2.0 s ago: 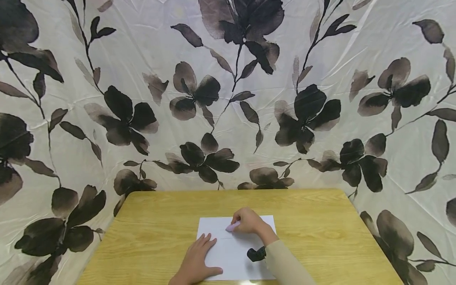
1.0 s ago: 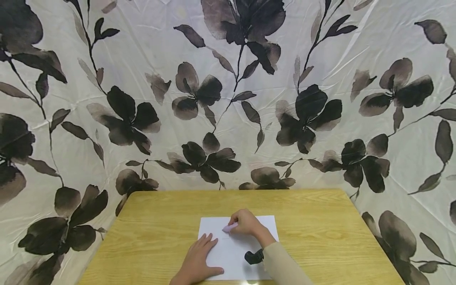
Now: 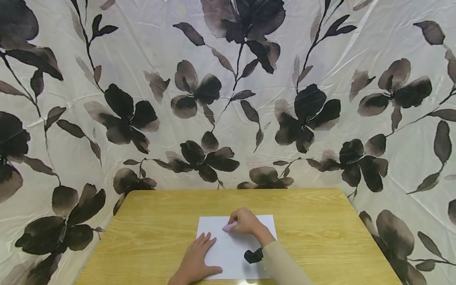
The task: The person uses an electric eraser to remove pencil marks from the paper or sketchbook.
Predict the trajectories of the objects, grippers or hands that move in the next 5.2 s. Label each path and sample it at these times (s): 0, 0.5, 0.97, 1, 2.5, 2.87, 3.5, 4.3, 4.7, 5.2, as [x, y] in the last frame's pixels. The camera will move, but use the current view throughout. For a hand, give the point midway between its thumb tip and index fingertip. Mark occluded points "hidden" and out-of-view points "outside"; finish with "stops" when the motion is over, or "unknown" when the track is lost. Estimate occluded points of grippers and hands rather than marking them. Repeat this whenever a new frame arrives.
lilac electric eraser: [230, 226] [227, 226] [228, 226] [228, 226] [228, 227] [229, 226] [230, 224] [241, 225] [237, 225] [237, 225]
right hand: [222, 227] [220, 226] [221, 226] [221, 226] [220, 226] [222, 228] [223, 225] [233, 225] [228, 226] [228, 225]

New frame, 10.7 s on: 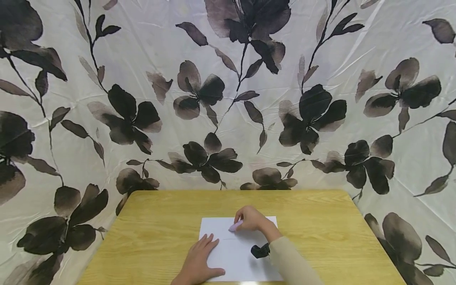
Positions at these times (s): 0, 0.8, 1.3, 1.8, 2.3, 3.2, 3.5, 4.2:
lilac electric eraser: [236, 226] [260, 223] [272, 230] [273, 236] stops
right hand: [229, 225] [252, 223] [263, 229] [263, 236] stops

